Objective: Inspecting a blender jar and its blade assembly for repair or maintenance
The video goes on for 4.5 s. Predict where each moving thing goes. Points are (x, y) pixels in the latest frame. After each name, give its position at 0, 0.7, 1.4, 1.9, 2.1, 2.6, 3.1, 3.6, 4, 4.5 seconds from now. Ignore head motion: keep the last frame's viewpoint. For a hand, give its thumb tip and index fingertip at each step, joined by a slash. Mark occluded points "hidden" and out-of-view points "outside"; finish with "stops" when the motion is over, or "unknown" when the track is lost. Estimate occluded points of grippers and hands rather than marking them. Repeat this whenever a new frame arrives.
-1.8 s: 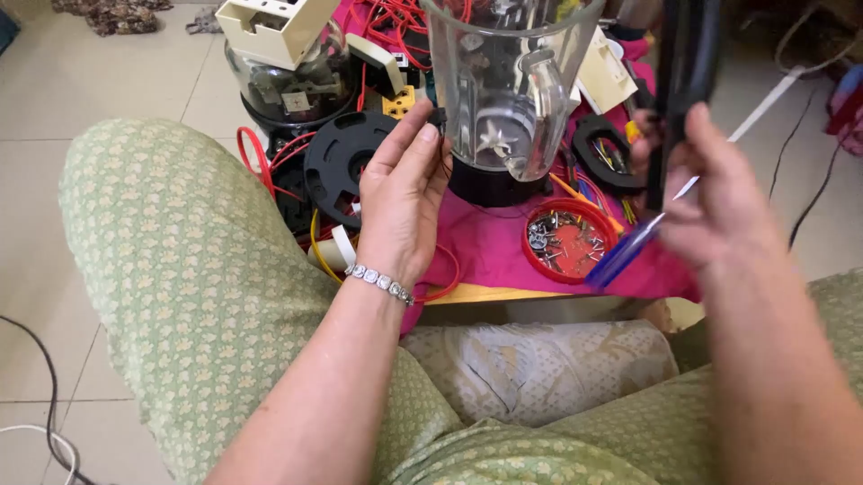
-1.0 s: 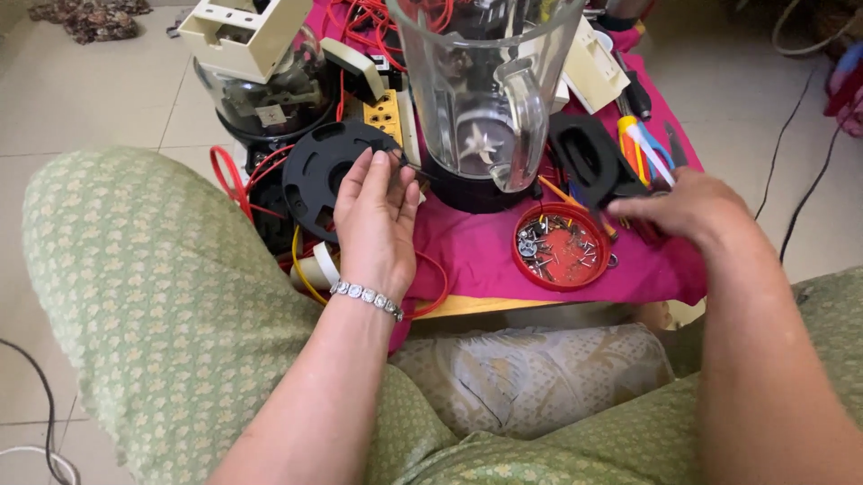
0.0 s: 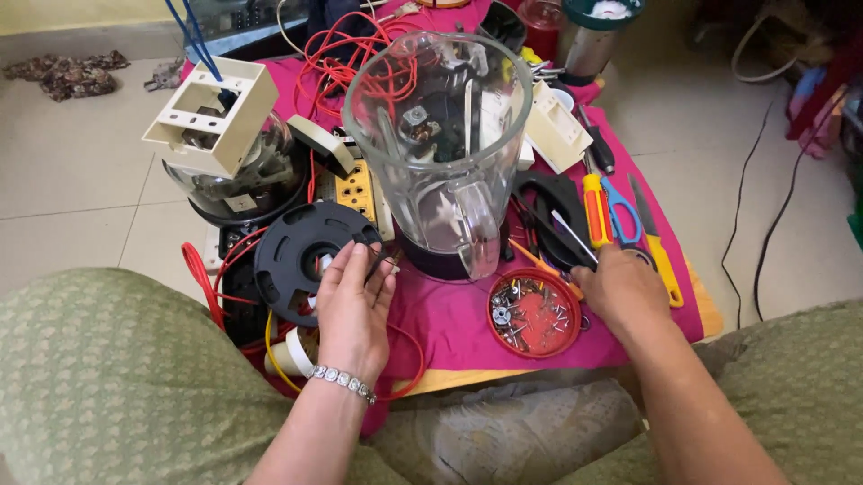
glass blender jar with black base: (440, 155) (440, 155) (440, 155) (440, 155) (440, 155) (440, 155) (440, 155) (440, 155) (440, 155) (457, 156)
blue-handled flat screwdriver: (583, 245) (624, 205) (587, 171) (569, 155) (561, 146) (647, 202) (622, 245) (621, 265) (545, 244) (545, 244)
black plastic loop handle: (557, 216) (588, 113) hidden hidden hidden hidden hidden hidden hidden hidden
black plastic loop handle: (537, 216) (551, 132) hidden hidden hidden hidden hidden hidden hidden hidden
small black part with thin wire: (369, 244) (376, 225) (361, 214) (364, 214) (361, 215) (365, 214) (353, 225) (319, 225) (295, 246) (311, 258)
left hand: (358, 246)/(356, 243) (366, 247)/(367, 238) (366, 243)/(365, 239) (367, 244)/(366, 241) (367, 244)/(366, 241) (363, 242)/(365, 233) (345, 239)/(349, 232) (318, 240)/(337, 228) (345, 241)/(344, 228) (363, 247)/(361, 229)
right hand: (580, 272)/(600, 268) (602, 185)/(587, 199) (500, 147)/(519, 156) (552, 183)/(562, 190) (550, 177)/(555, 181) (649, 140)/(631, 170) (613, 212)/(619, 208) (590, 210)/(591, 205) (457, 271)/(445, 247) (451, 227)/(458, 261)

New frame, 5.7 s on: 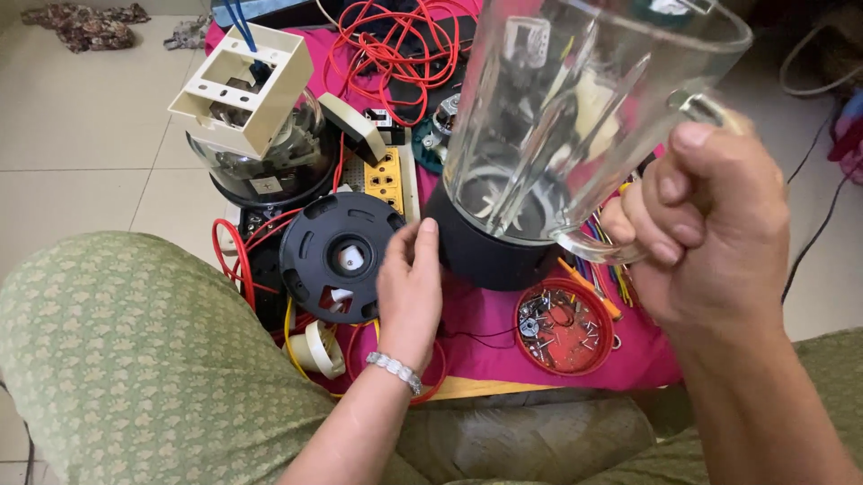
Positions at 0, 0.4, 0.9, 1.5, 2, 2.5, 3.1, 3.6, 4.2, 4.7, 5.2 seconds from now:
glass blender jar with black base: (564, 141) (548, 140) (529, 139) (511, 130) (478, 138) (455, 157) (453, 163) (453, 165) (501, 148) (545, 169) (504, 178)
left hand: (426, 229)/(423, 229) (406, 212)/(470, 195) (405, 202)/(464, 201) (415, 215)/(465, 214) (409, 224)/(457, 213) (413, 233)/(462, 222) (411, 232)/(453, 220) (398, 224)/(446, 207) (390, 216)/(448, 195) (395, 208)/(451, 195) (403, 199)/(458, 195)
right hand: (694, 131)/(696, 178) (615, 133)/(640, 186) (533, 210)/(563, 273) (480, 282)/(482, 304) (480, 342)/(508, 378) (462, 380)/(498, 407) (448, 416)/(479, 439) (458, 416)/(487, 437) (696, 217)/(625, 196) (647, 257)/(622, 163) (591, 234)/(588, 127)

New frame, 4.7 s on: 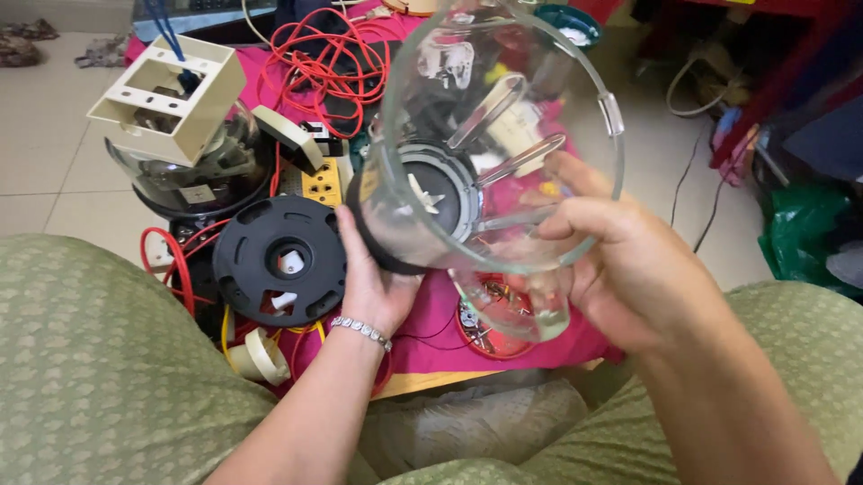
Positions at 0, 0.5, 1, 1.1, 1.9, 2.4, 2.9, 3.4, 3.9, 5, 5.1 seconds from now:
glass blender jar with black base: (479, 168) (442, 177) (439, 179) (439, 173) (438, 144) (438, 145) (441, 147) (433, 144) (499, 142) (461, 148) (469, 147)
left hand: (342, 207)/(395, 196) (349, 197)/(402, 195) (365, 193)/(411, 190) (368, 192)/(413, 189) (355, 182)/(394, 175) (354, 172)/(398, 174) (363, 177)/(404, 181) (352, 176)/(400, 184) (356, 201)/(385, 215) (389, 246)/(376, 210) (402, 246)/(361, 232)
right hand: (560, 230)/(539, 156) (515, 214)/(509, 126) (511, 207)/(499, 127) (507, 194)/(503, 127) (502, 163)/(497, 115) (496, 157)/(478, 130) (502, 160)/(488, 136) (493, 145)/(472, 132) (598, 150)/(583, 127) (567, 145)/(534, 140) (582, 153)/(565, 152)

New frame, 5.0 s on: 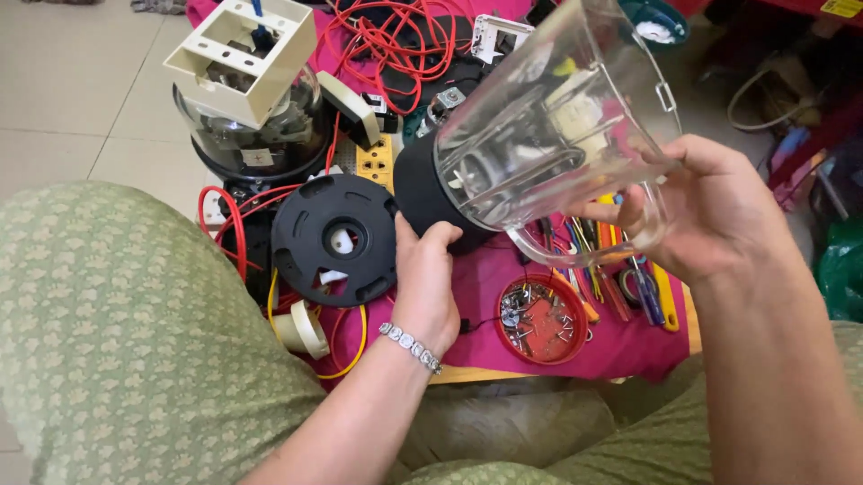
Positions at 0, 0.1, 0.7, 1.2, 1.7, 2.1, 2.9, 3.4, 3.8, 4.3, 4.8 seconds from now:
glass blender jar with black base: (539, 141) (547, 141) (549, 148) (542, 144) (528, 155) (523, 153) (520, 149) (525, 139) (536, 146) (532, 144) (512, 141)
left hand: (448, 235)/(433, 196) (461, 236)/(412, 216) (482, 262)/(472, 235) (478, 263)/(481, 250) (481, 270)/(468, 243) (466, 271)/(414, 262) (475, 263)/(432, 245) (481, 281)/(426, 226) (477, 287)/(428, 224) (476, 288)/(427, 225) (472, 245)/(432, 228)
right hand: (661, 152)/(618, 141) (673, 161)/(653, 158) (640, 161)/(622, 150) (614, 164)/(598, 121) (611, 182)/(597, 124) (610, 180)/(603, 136) (617, 168)/(604, 118) (604, 142)/(593, 98) (670, 130)/(600, 141) (667, 122)/(591, 139) (687, 121)/(596, 130)

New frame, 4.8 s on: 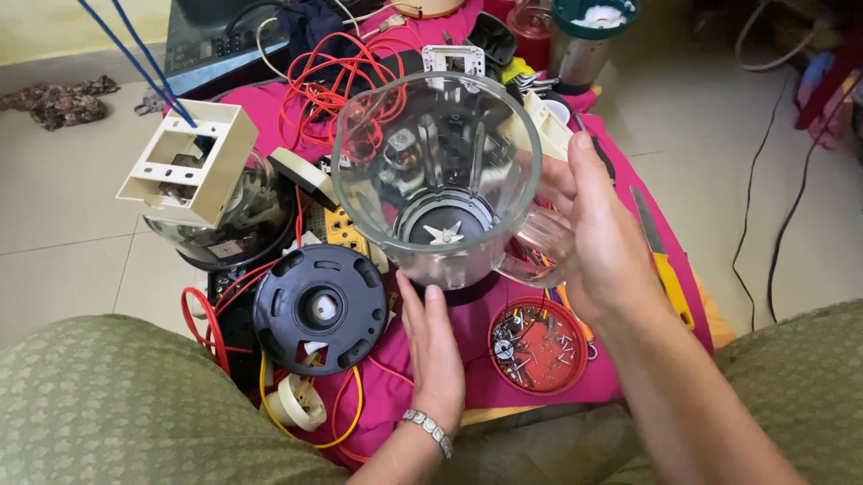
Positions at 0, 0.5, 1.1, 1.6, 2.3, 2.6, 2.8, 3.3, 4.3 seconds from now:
glass blender jar with black base: (440, 186) (454, 184) (443, 204) (453, 201) (439, 208) (458, 191) (465, 188) (478, 188) (482, 233)
left hand: (432, 293)/(400, 276) (382, 239)/(367, 232) (395, 305)/(362, 230) (379, 308)/(371, 244) (356, 311)/(359, 290) (365, 279)/(376, 230) (373, 263)/(383, 226) (389, 245)/(390, 206) (397, 181)/(386, 126)
right hand: (590, 141)/(514, 160) (574, 163)/(525, 163) (540, 174)/(506, 182) (518, 183)/(495, 198) (503, 196)/(489, 220) (501, 197)/(489, 224) (502, 197)/(492, 227) (482, 192)/(480, 228) (549, 113)/(551, 120)

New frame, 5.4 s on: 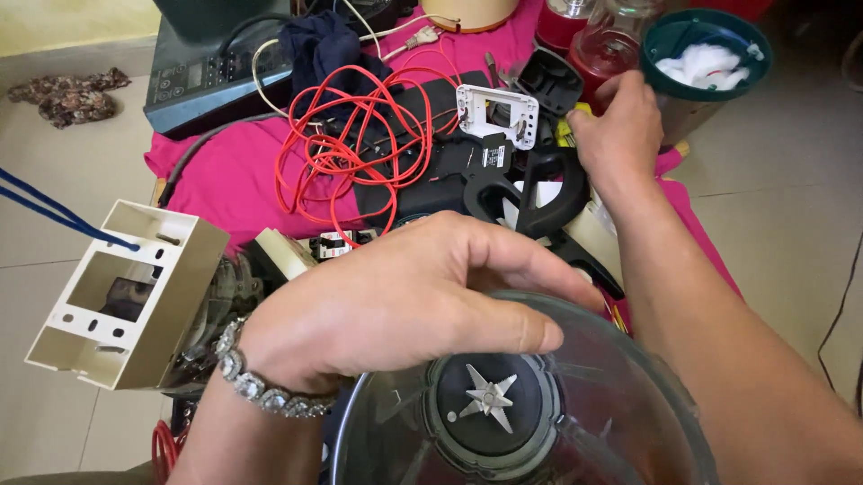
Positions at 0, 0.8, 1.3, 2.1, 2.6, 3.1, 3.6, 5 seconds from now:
black hollow plastic housing: (549, 81) (566, 68) (518, 57) (462, 132) (465, 137) (462, 138) (463, 138) (452, 144)
hex key set in yellow holder: (572, 124) (572, 124) (574, 119) (576, 113) (570, 120) (567, 119) (563, 113) (558, 94)
metal socket wrench: hidden hidden hidden hidden hidden (537, 117) (539, 121) (568, 88)
white switch plate frame: (498, 116) (498, 116) (498, 116) (508, 129) (508, 130) (496, 137) stops
left hand: (534, 345)/(587, 315) (547, 300)/(563, 305) (499, 142)/(508, 164) (448, 103)/(440, 127) (453, 110)/(434, 134) (452, 113)/(433, 135) (453, 114)/(433, 136) (433, 116)/(440, 132)
right hand: (581, 116)/(607, 95) (595, 86)/(592, 84) (553, 70)/(552, 54) (568, 143)/(597, 108) (577, 113)/(568, 101) (581, 130)/(579, 122) (564, 141)/(584, 130) (583, 82)/(581, 92)

